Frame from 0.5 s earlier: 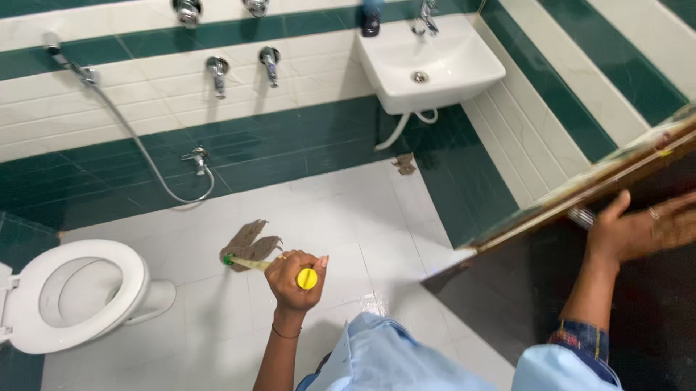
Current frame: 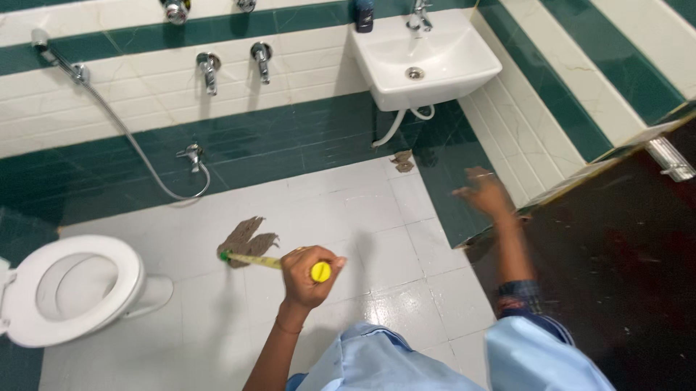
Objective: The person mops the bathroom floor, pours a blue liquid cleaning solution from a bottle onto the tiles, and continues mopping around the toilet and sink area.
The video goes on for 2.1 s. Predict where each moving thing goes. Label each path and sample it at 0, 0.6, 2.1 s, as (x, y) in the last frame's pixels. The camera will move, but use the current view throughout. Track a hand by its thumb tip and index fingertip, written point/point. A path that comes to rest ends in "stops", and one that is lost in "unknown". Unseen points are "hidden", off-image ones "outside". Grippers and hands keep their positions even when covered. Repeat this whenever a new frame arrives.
yellow-handled mop: (264, 262) (242, 312) (406, 248)
left hand: (344, 257)/(331, 266) (221, 375)/(203, 365) (358, 202)/(350, 205)
right hand: (458, 190)/(468, 169) (242, 316)/(245, 309) (400, 264)/(405, 261)

